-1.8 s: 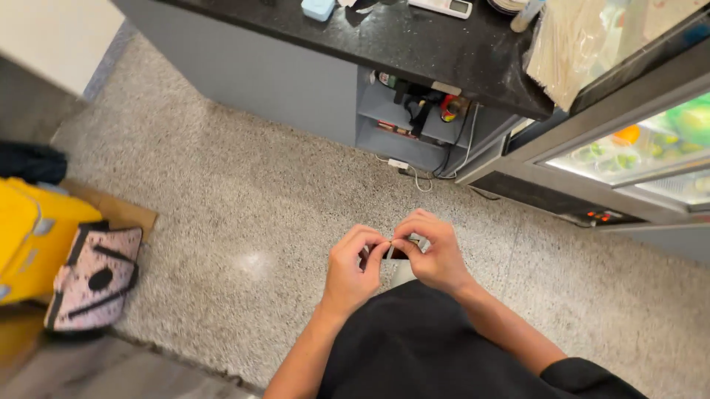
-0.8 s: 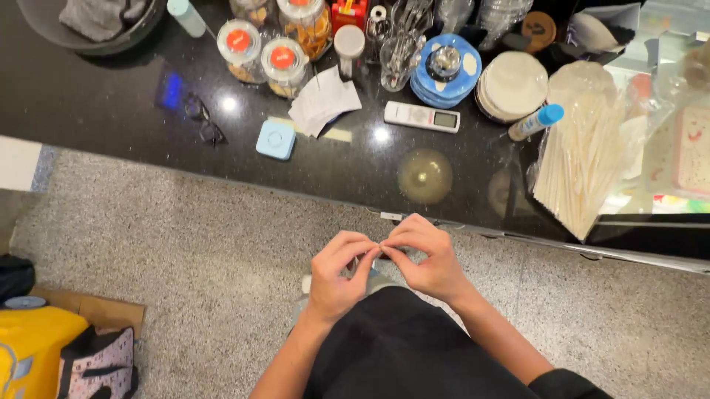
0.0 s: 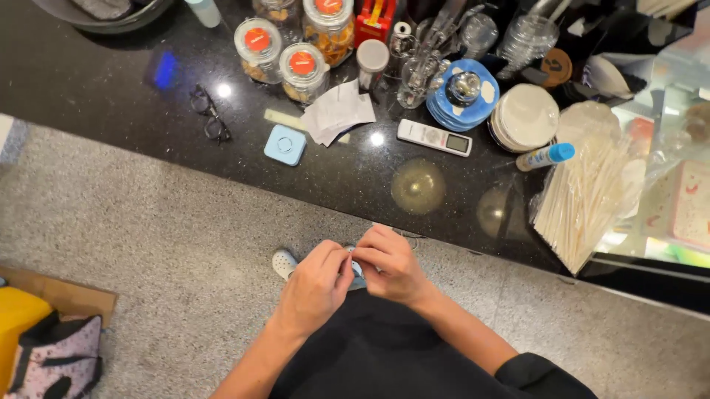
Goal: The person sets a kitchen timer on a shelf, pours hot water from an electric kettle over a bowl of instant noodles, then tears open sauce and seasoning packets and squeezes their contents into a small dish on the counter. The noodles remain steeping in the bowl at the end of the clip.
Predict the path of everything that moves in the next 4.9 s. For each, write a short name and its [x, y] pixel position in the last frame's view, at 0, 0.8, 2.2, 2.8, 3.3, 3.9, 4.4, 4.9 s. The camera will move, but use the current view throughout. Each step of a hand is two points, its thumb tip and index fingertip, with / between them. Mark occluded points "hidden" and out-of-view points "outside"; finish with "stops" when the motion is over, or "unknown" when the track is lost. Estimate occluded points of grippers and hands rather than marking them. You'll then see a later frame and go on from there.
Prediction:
clear packet of dark sauce: [353, 262] [195, 348] hidden hidden hidden hidden outside outside
left hand: [351, 262]/[348, 256] [184, 352]/[175, 358] unknown
right hand: [358, 257]/[355, 254] [202, 328]/[191, 329] outside unknown

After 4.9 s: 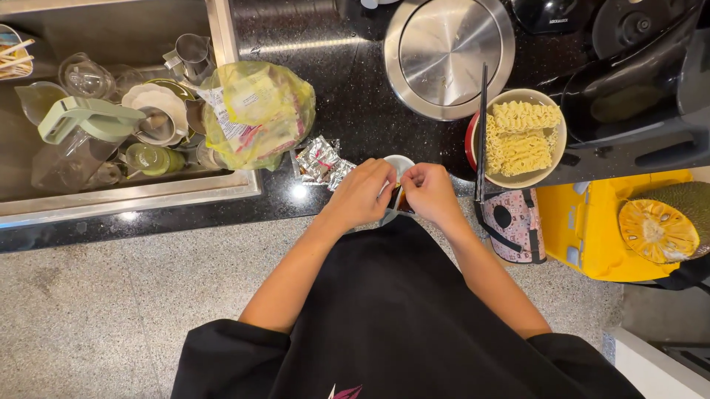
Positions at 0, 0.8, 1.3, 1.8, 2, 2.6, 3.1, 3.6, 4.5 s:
clear packet of dark sauce: [401, 197] [397, 194] [393, 192] [398, 189] [399, 189] [400, 187] [401, 183] [405, 182] [408, 184]
left hand: [390, 185]/[388, 179] [381, 198]/[379, 192] [368, 200]/[363, 197] [355, 200]/[351, 200] [348, 201]/[344, 201] [211, 139]/[204, 140] [245, 128]/[242, 122] [257, 145]/[250, 141] [395, 194]/[396, 183]
right hand: [403, 178]/[402, 181] [409, 177]/[411, 179] [408, 176]/[409, 180] [410, 174]/[412, 179] [411, 175]/[412, 179] [411, 169]/[414, 170] [413, 165]/[417, 166] stops

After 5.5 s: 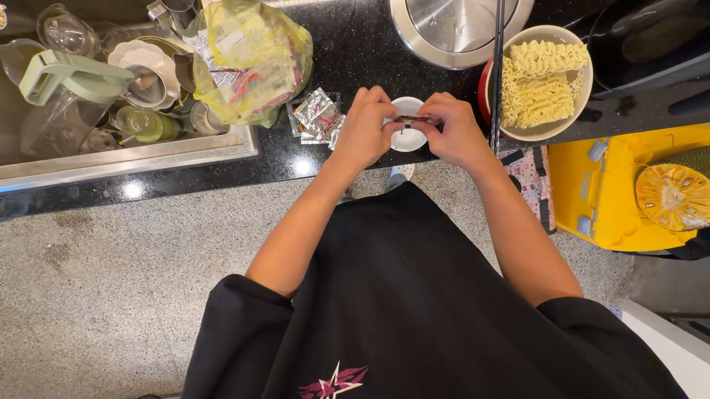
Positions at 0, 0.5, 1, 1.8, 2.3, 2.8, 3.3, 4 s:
left hand: [399, 127]/[398, 118] [400, 126]/[401, 118] [396, 126]/[401, 120] [394, 119]/[400, 111] [394, 119]/[401, 109] [406, 109]/[407, 102] [388, 123]/[392, 116] [411, 114]/[406, 112]
right hand: [415, 126]/[414, 115] [416, 126]/[416, 119] [416, 126]/[413, 119] [422, 119]/[417, 113] [422, 117]/[417, 109] [428, 116]/[432, 103] [421, 108]/[424, 96] [418, 118]/[422, 113]

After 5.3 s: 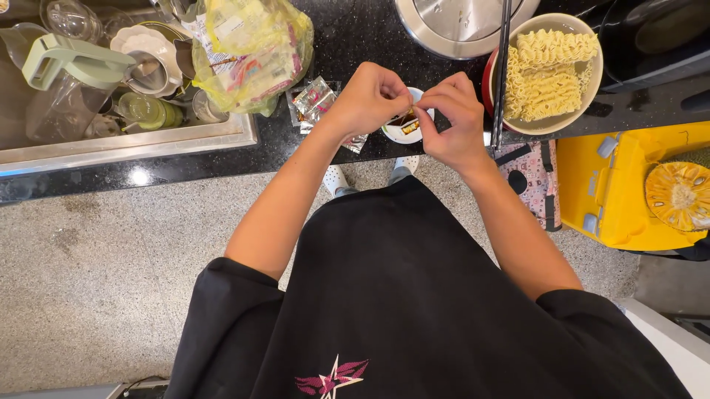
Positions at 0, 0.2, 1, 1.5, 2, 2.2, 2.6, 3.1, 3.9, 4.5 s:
left hand: [409, 100]/[406, 105] [413, 98]/[411, 103] [412, 105]/[409, 103] [408, 95]/[403, 100] [402, 97]/[401, 97] [399, 96]/[398, 100] [392, 104]/[389, 110] [377, 103]/[376, 112] [378, 97]/[373, 104] [370, 96]/[366, 101]
right hand: [418, 110]/[420, 105] [422, 108]/[426, 104] [417, 114]/[420, 108] [416, 108]/[420, 104] [423, 107]/[425, 103] [425, 106]/[425, 103] [427, 109]/[425, 107] [428, 114]/[425, 115] stops

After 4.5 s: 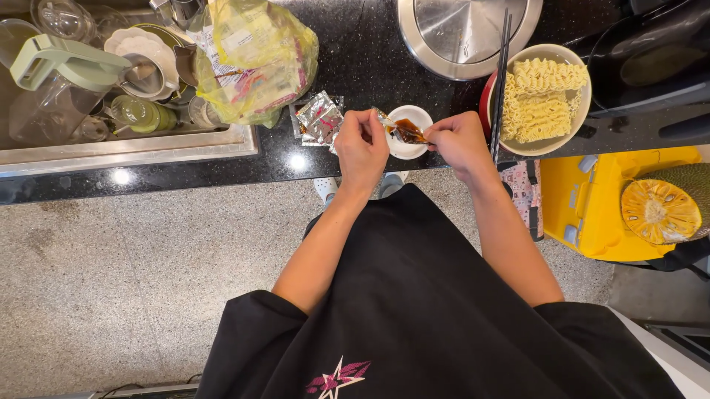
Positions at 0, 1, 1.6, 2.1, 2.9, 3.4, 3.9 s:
left hand: [377, 114]/[373, 119] [396, 130]/[395, 125] [393, 136]/[395, 125] [388, 117]/[391, 111] [397, 120]/[398, 113] [402, 138]/[408, 120] [406, 127]/[410, 116]
right hand: [427, 134]/[424, 135] [430, 126]/[430, 130] [432, 121]/[424, 120] [438, 133]/[427, 122] [416, 131]/[422, 125] [416, 127]/[420, 122] [420, 128]/[422, 117]

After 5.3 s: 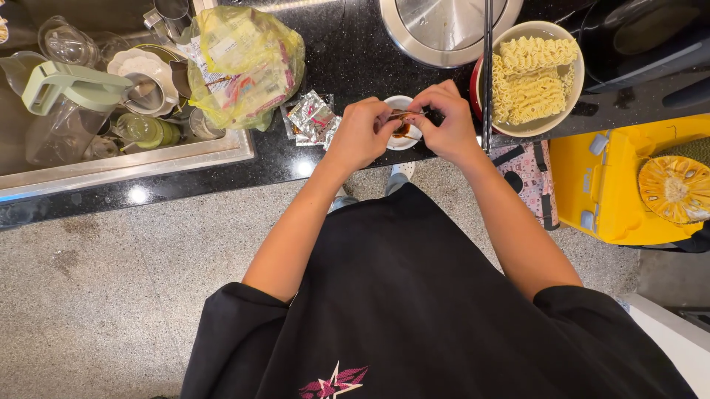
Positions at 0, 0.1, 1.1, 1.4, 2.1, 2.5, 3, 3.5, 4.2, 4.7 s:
clear packet of dark sauce: [401, 116] [400, 114] [387, 110] [390, 116] [402, 113] [381, 127] [390, 120] [187, 92] [250, 58] hidden
left hand: [397, 123]/[383, 123] [396, 123]/[380, 124] [384, 121]/[376, 131] [387, 122]/[380, 136] [397, 126]/[390, 144] [376, 135]/[373, 148] [384, 133]/[386, 144] [192, 107]/[202, 112] [238, 58]/[222, 55] [293, 138]/[278, 129]
right hand: [411, 119]/[414, 111] [410, 121]/[413, 108] [474, 315]/[526, 275] [426, 167]/[429, 168] [534, 300]/[601, 306] [515, 264]/[576, 264] [455, 140]/[456, 153] [267, 102]/[270, 90] [243, 33]/[248, 31] [317, 135]/[318, 121]

